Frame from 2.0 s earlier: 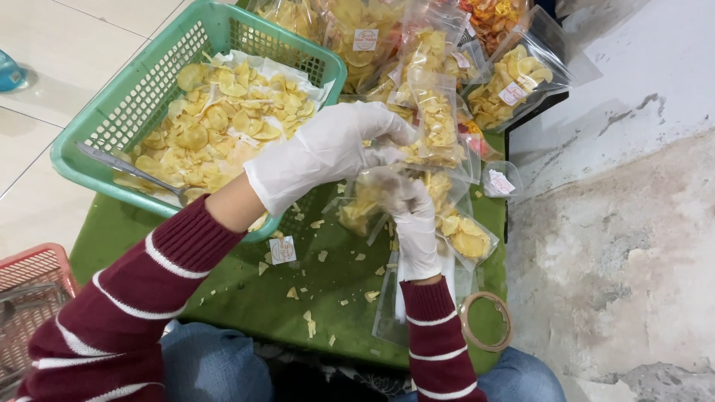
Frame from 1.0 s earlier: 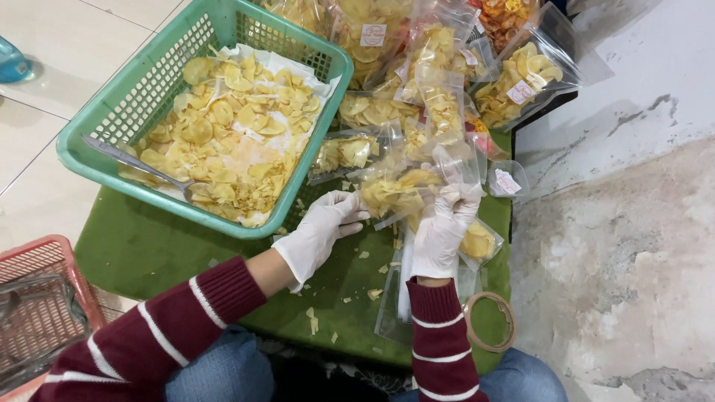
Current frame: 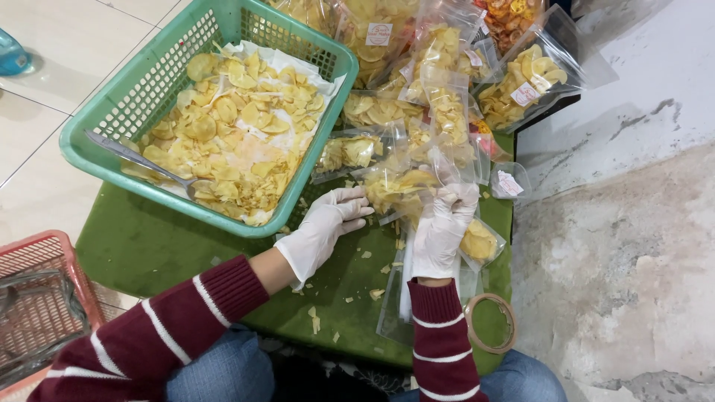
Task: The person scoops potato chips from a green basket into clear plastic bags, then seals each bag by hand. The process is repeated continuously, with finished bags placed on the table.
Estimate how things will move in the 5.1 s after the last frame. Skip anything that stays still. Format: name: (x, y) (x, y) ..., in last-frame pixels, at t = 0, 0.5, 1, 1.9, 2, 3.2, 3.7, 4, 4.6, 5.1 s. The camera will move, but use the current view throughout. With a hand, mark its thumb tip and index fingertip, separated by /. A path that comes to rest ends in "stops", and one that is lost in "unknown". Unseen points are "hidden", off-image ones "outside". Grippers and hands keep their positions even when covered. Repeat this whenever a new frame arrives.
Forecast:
left hand: (360, 201)/(363, 192) (360, 204)/(359, 189) (356, 199)/(356, 194) (368, 200)/(374, 193) (368, 200)/(375, 192) (366, 191)/(370, 193) (364, 189)/(370, 191) (370, 197)/(374, 194) (382, 211)/(382, 197) (380, 209)/(383, 195)
right hand: (449, 181)/(449, 191) (450, 179)/(452, 190) (451, 187)/(453, 196) (474, 184)/(471, 188) (475, 184)/(468, 189) (475, 185)/(466, 198) (476, 177)/(467, 191) (477, 176)/(467, 188) (480, 175)/(469, 189) (482, 181)/(470, 188)

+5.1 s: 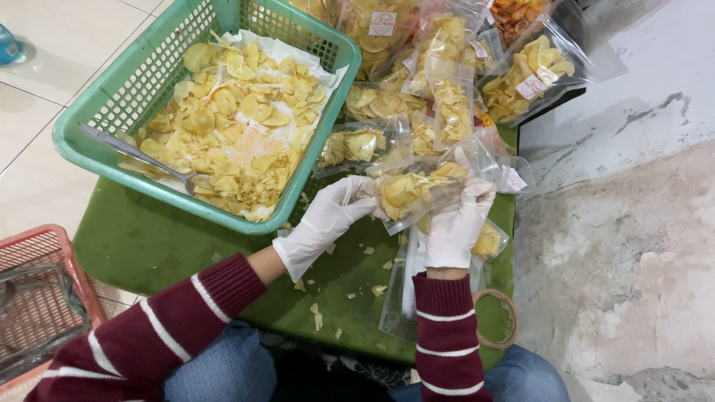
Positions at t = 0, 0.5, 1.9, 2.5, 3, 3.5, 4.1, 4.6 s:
small clear plastic bag of potato chips: (428, 183) (421, 183) (414, 180) (403, 177) (402, 178) (400, 176) (401, 178) (397, 182)
left hand: (383, 205)/(386, 191) (373, 201)/(364, 174) (362, 183)/(363, 188) (345, 173)/(347, 177) (344, 176)/(345, 179) (335, 161)/(342, 179) (345, 167)/(345, 176) (340, 167)/(342, 177)
right hand: (488, 176)/(475, 184) (476, 181)/(468, 191) (463, 179)/(459, 188) (441, 183)/(444, 188) (441, 181)/(444, 186) (437, 180)/(438, 182) stops

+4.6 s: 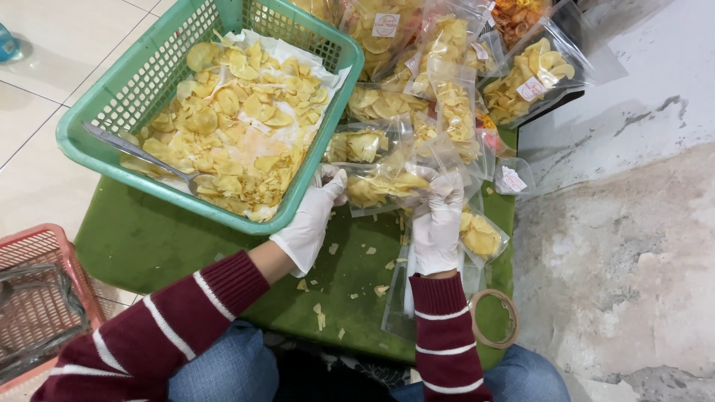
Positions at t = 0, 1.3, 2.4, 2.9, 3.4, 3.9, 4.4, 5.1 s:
small clear plastic bag of potato chips: (400, 182) (416, 183) (412, 179) (404, 180) (409, 181) (406, 176) stops
left hand: (344, 167)/(345, 177) (365, 192)/(360, 188) (361, 193)/(356, 190) (349, 188)/(346, 192) (362, 191)/(358, 185) (354, 181)/(352, 189) stops
right hand: (443, 182)/(439, 184) (457, 185)/(459, 192) (450, 186)/(450, 196) (437, 181)/(448, 192) (445, 181)/(445, 187) (458, 176)/(451, 181) (461, 176)/(454, 188) (456, 182)/(451, 192)

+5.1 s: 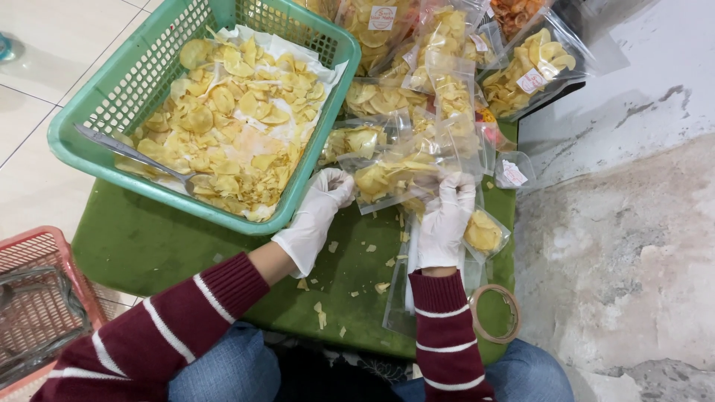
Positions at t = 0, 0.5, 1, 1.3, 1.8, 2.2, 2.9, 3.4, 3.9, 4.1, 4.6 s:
small clear plastic bag of potato chips: (407, 171) (401, 172) (401, 175) (401, 172) (400, 175) (399, 174) (408, 174) (409, 178) (410, 173) (410, 172) (423, 174)
left hand: (354, 179)/(353, 183) (346, 175)/(346, 185) (346, 176)/(345, 185) (347, 172)/(349, 182) (325, 161)/(327, 167) (320, 173)/(336, 175) (348, 176)/(352, 187) (358, 182)/(358, 188) (351, 178)/(356, 186) (353, 179)/(357, 180) (370, 177)/(324, 147)
right hand: (455, 178)/(451, 188) (451, 175)/(445, 186) (450, 173)/(443, 182) (446, 173)/(440, 182) (439, 174)/(439, 185) (428, 175)/(438, 184) (440, 174)/(448, 183) (460, 171)/(453, 183) (461, 171)/(454, 179) (461, 172)/(454, 180) (481, 179)/(475, 182)

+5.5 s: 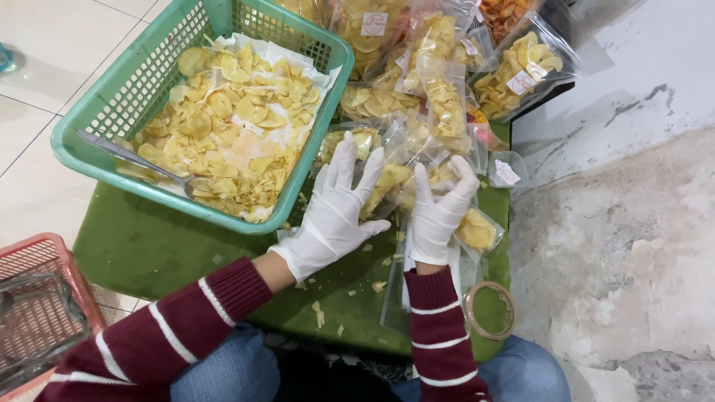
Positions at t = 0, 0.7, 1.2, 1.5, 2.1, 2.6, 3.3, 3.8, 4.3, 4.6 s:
small clear plastic bag of potato chips: (393, 174) (391, 180) (391, 180) (391, 180) (380, 191) (360, 215) (388, 192) (386, 184) (383, 187) (377, 173)
left hand: (385, 227)/(382, 154) (357, 203)/(389, 166) (350, 193)/(384, 165) (370, 202)/(380, 167) (369, 211)/(369, 160) (309, 118)/(308, 62) (394, 205)/(365, 136) (394, 221)/(370, 153) (390, 222)/(375, 156) (387, 200)/(366, 138)
right hand: (418, 169)/(450, 163) (324, 230)/(336, 234) (314, 236)/(323, 236) (335, 241)/(330, 235) (411, 171)/(450, 156) (393, 187)/(417, 169) (418, 182)/(433, 177) (399, 195)/(405, 193) (396, 199)/(406, 199) (395, 180)/(401, 181)

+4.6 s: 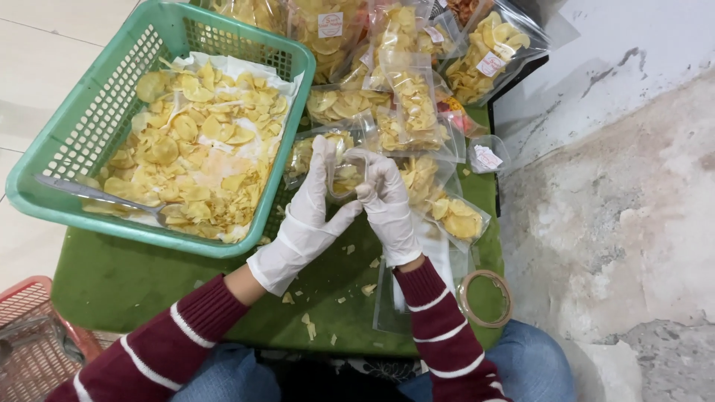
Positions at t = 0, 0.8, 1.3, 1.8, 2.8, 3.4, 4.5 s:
small clear plastic bag of potato chips: (346, 179) (353, 178) (335, 189) (347, 184) (342, 189) (343, 193) (346, 198)
handful of potato chips: hidden hidden hidden hidden (252, 123) (347, 146) hidden
left hand: (359, 206)/(326, 146) (372, 203)/(338, 126) (356, 209)/(316, 128) (269, 137)/(270, 68) (248, 144)/(258, 119) (335, 133)/(338, 129) (333, 153)/(346, 166)
right hand: (359, 185)/(369, 185) (360, 203)/(372, 196) (340, 216)/(353, 202) (353, 191)/(366, 188) (346, 192)/(359, 187) (348, 191)/(361, 189) (350, 188)/(364, 183)

